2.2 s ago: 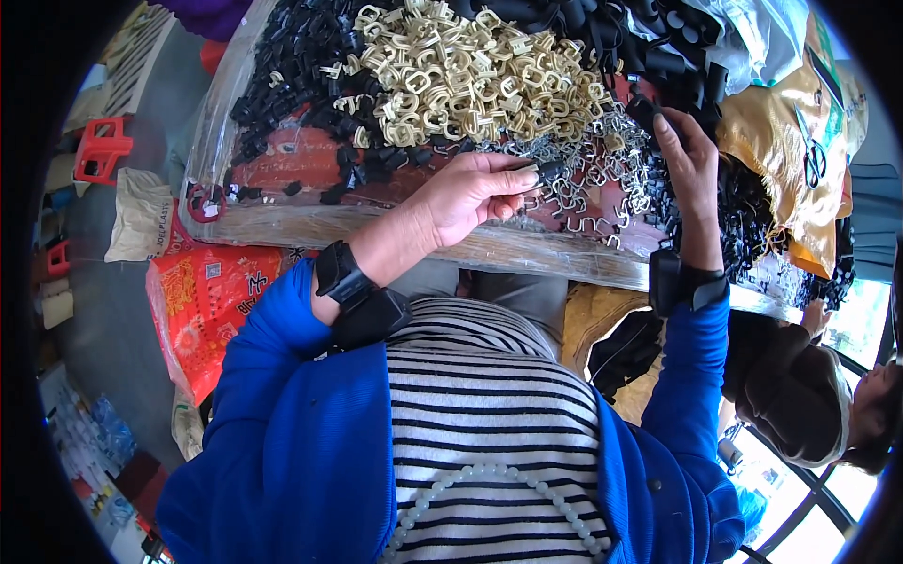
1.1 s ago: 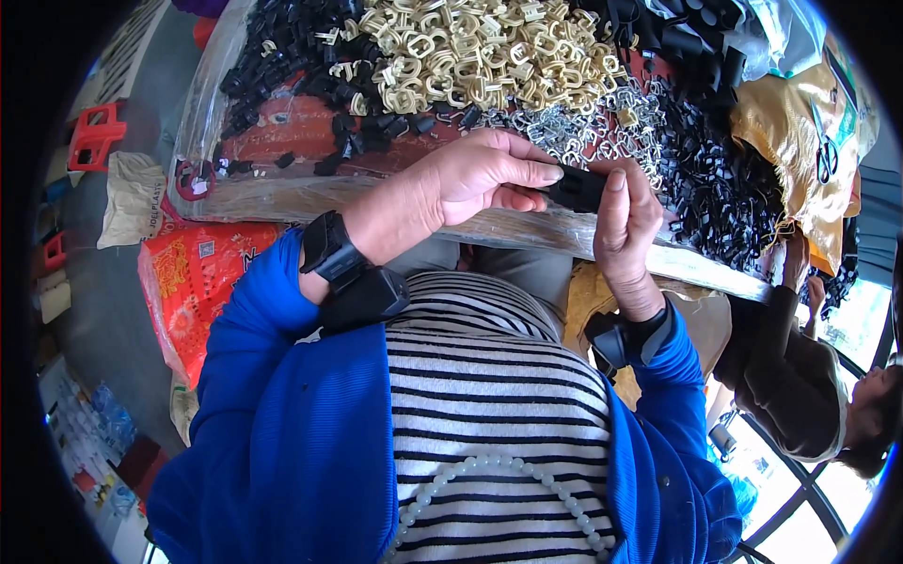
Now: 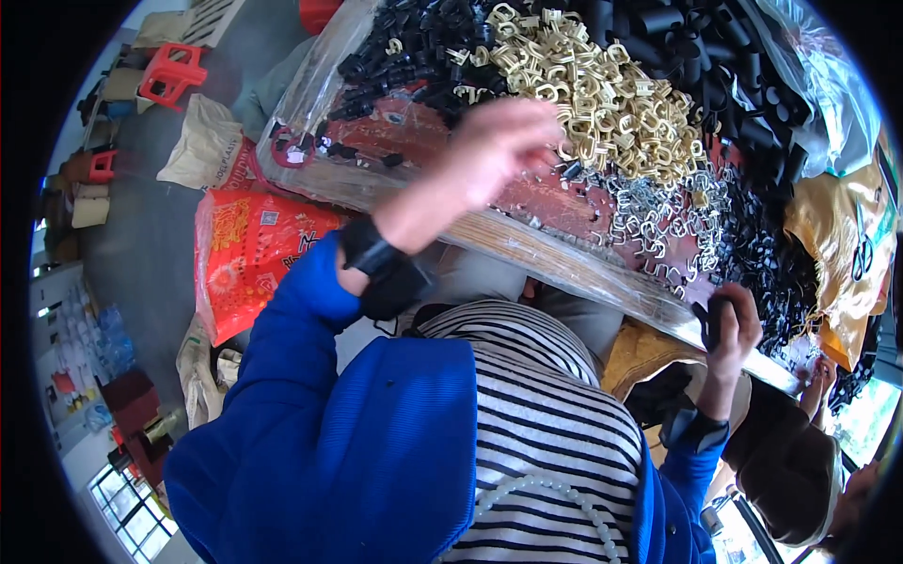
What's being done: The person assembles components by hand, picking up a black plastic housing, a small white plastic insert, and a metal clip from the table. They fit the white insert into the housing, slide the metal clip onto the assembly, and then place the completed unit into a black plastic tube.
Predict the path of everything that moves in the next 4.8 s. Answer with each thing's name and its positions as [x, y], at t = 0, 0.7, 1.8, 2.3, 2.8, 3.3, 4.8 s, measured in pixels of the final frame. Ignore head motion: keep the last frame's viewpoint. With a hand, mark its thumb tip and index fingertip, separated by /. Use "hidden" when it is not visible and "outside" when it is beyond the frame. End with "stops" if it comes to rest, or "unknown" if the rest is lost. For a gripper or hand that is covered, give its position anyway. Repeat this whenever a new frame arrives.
black plastic housing: hidden hidden [556, 175] [535, 177] [542, 163] [585, 184] [575, 211]
left hand: [553, 129]/[556, 116] [404, 91]/[402, 70] [525, 159]/[549, 155] [526, 189]/[556, 166] [552, 181]/[556, 177] [600, 204]/[600, 197] [568, 206]/[586, 207]
right hand: [729, 307]/[722, 292] [708, 375]/[713, 368] [620, 239]/[619, 224] [593, 208]/[597, 204] [586, 201]/[593, 196] [608, 208]/[604, 211] [613, 232]/[615, 225]

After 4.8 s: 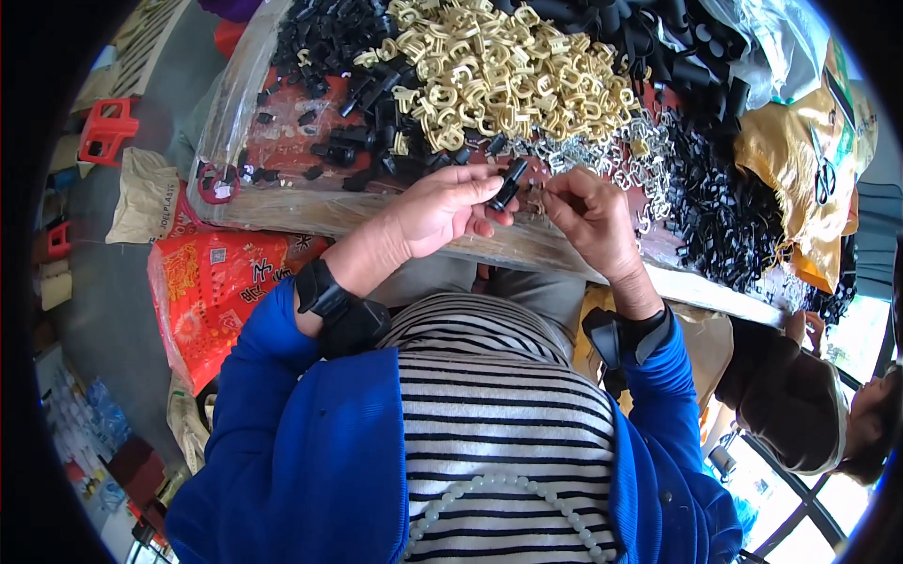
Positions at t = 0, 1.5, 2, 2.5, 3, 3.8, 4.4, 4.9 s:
black plastic housing: [506, 186] [536, 199] [508, 188] [503, 204] [503, 204] [431, 164] stops
left hand: [496, 182]/[518, 180] [521, 189]/[535, 198] [490, 181]/[509, 191] [484, 190]/[496, 202] [483, 187]/[498, 205] [398, 154]/[428, 167] stops
right hand: [551, 199]/[551, 192] [565, 204]/[569, 198] [559, 220]/[559, 206] [515, 240]/[502, 210] [521, 240]/[514, 214] [494, 205]/[487, 198] [504, 200]/[491, 190] [509, 213]/[489, 202]

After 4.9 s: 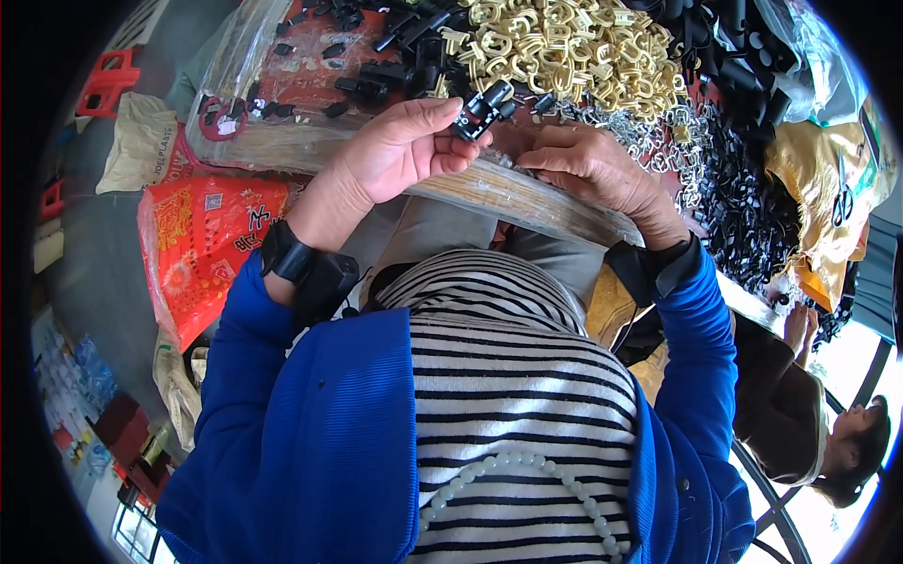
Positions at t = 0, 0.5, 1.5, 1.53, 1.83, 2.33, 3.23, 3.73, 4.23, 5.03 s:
black plastic housing: [483, 111] [484, 111] [539, 140] [540, 139] [536, 140] [539, 151] [666, 203] [673, 216] [659, 218] [621, 202]
U-shaped metal clip: hidden hidden hidden hidden hidden [639, 171] [664, 214] [665, 227] hidden hidden
left hand: [449, 99]/[479, 118] [448, 99]/[479, 116] [514, 130]/[533, 142] [516, 132]/[534, 143] [514, 132]/[530, 142] [520, 140]/[536, 146] [655, 201]/[663, 201] [660, 213]/[670, 215] [644, 214]/[655, 216] [604, 191]/[616, 206]
right hand: [547, 177]/[529, 162] [536, 172]/[516, 162] [620, 180]/[632, 172] [618, 179]/[631, 171] [618, 179]/[633, 172] [641, 180]/[644, 188] [670, 222]/[657, 222] [671, 232]/[657, 234] [670, 253]/[656, 256] [663, 277]/[658, 275]

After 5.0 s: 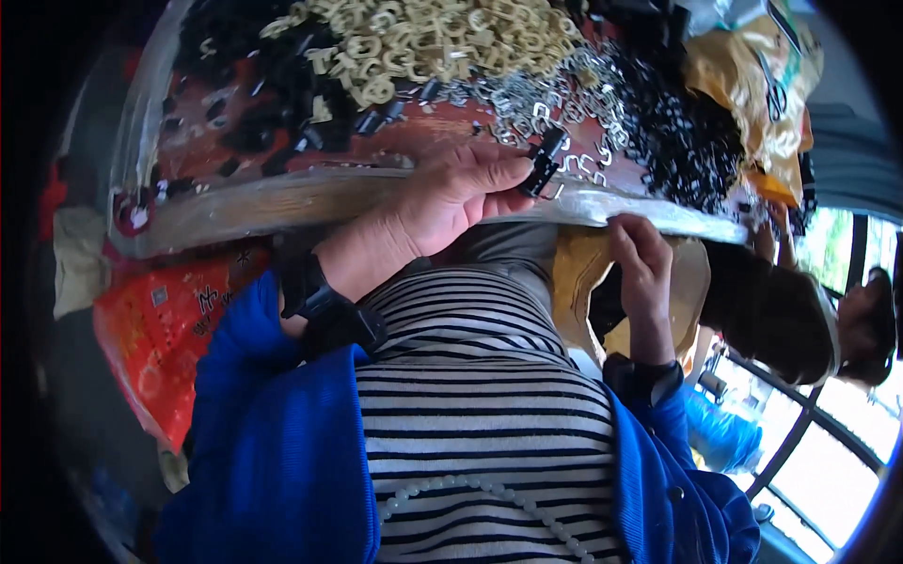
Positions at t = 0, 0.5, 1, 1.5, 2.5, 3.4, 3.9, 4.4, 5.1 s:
black plastic housing: [543, 164] [540, 162] [542, 163] [534, 172] [339, 102] [487, 124] [508, 114] [490, 119] [493, 139]
U-shaped metal clip: hidden [540, 193] [544, 176] [532, 193] [345, 121] hidden hidden hidden hidden
cream plastic insert: hidden hidden hidden hidden hidden [526, 130] [531, 134] [518, 159] [497, 144]
left hand: [520, 158]/[539, 170] [514, 156]/[534, 167] [521, 161]/[539, 163] [514, 170]/[532, 178] [321, 115]/[345, 103] [471, 131]/[490, 127] [491, 123]/[508, 110] [471, 128]/[487, 122] [470, 130]/[496, 139]
right hand: [616, 230]/[611, 229] [550, 185]/[543, 187] [560, 174]/[558, 181] [545, 186]/[558, 189] [398, 105]/[394, 83] [547, 112]/[519, 114] [551, 131]/[537, 125] [533, 160]/[537, 155] [518, 134]/[513, 140]

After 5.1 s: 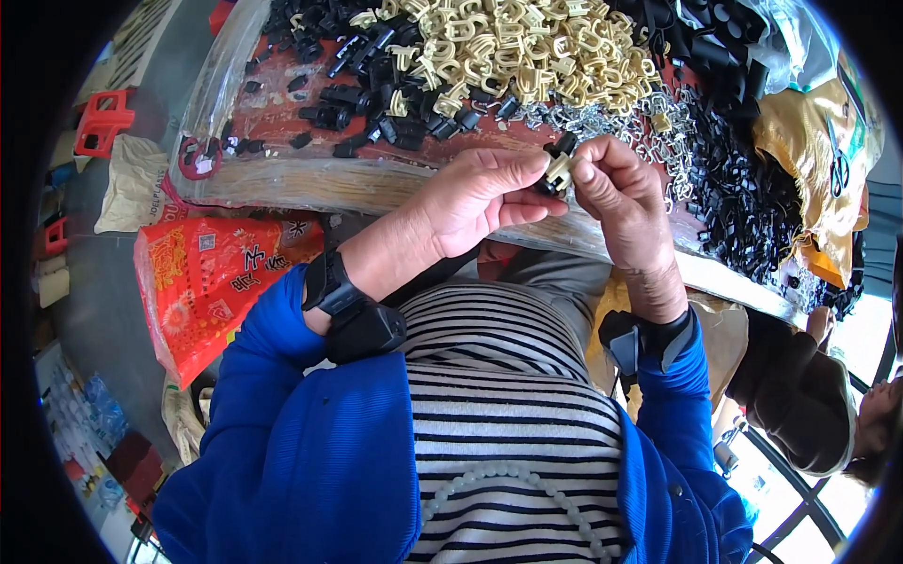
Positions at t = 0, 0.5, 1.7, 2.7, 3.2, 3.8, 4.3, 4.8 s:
black plastic housing: [556, 165] [549, 165] [460, 111] [542, 125] [531, 118] [507, 113] [596, 140] [585, 165]
black plastic tube: hidden hidden hidden hidden hidden [651, 11] [668, 151] [638, 183]
cream plastic insert: [559, 171] [549, 170] [460, 119] [501, 123] [523, 127] [498, 121] [587, 140] hidden
small black plastic cap: hidden hidden hidden [546, 128] [527, 123] [503, 118] hidden hidden
left hand: [535, 152]/[559, 166] [540, 160]/[560, 171] [446, 119]/[465, 117] [518, 119]/[541, 127] [509, 112]/[531, 137] [491, 110]/[506, 118] [589, 128]/[600, 120] [601, 163]/[603, 155]
right hand: [580, 164]/[574, 170] [567, 150]/[567, 150] [517, 125]/[513, 115] [547, 144]/[551, 107] [597, 49]/[611, 31] [644, 9]/outside [675, 168]/[691, 125] [629, 198]/[659, 165]

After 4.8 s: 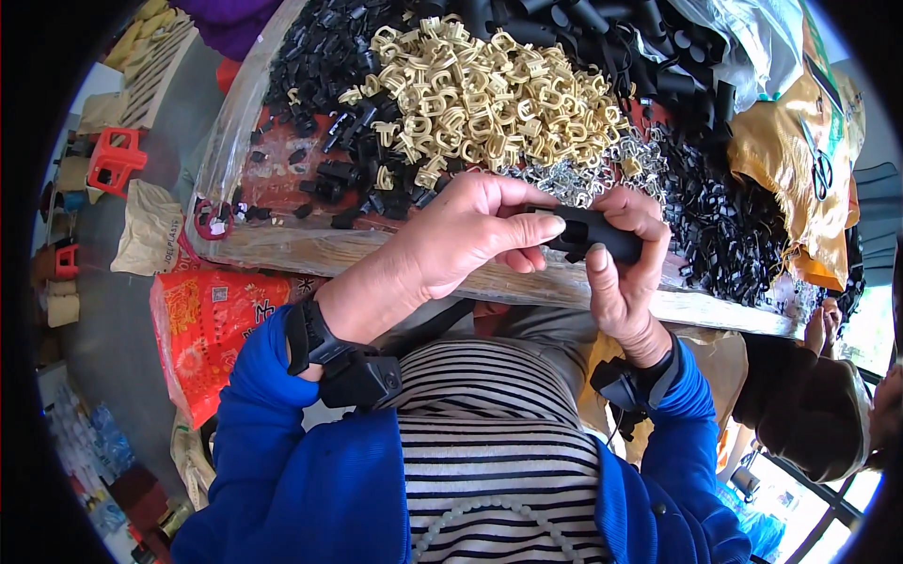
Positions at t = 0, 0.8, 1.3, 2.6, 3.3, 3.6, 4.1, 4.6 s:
black plastic housing: [543, 226] [555, 251] [562, 267] hidden hidden hidden hidden hidden
black plastic tube: [593, 235] [601, 307] [595, 304] hidden hidden hidden hidden hidden
black plastic housing: hidden hidden hidden [339, 176] [360, 175] [407, 191] [508, 223] [523, 238]
left hand: [555, 223]/[563, 213] [588, 285]/[586, 241] [585, 301]/[585, 236] [341, 180]/[339, 148] [325, 161]/[347, 132] [373, 174]/[396, 163] [483, 212]/[497, 209] [504, 232]/[526, 227]
right hand: [584, 251]/[610, 216] [603, 376]/[564, 248] [654, 335]/[571, 230] [698, 356]/[701, 350] [495, 199]/[506, 190] [497, 196]/[503, 190] [516, 243]/[522, 235] [527, 256]/[529, 245]

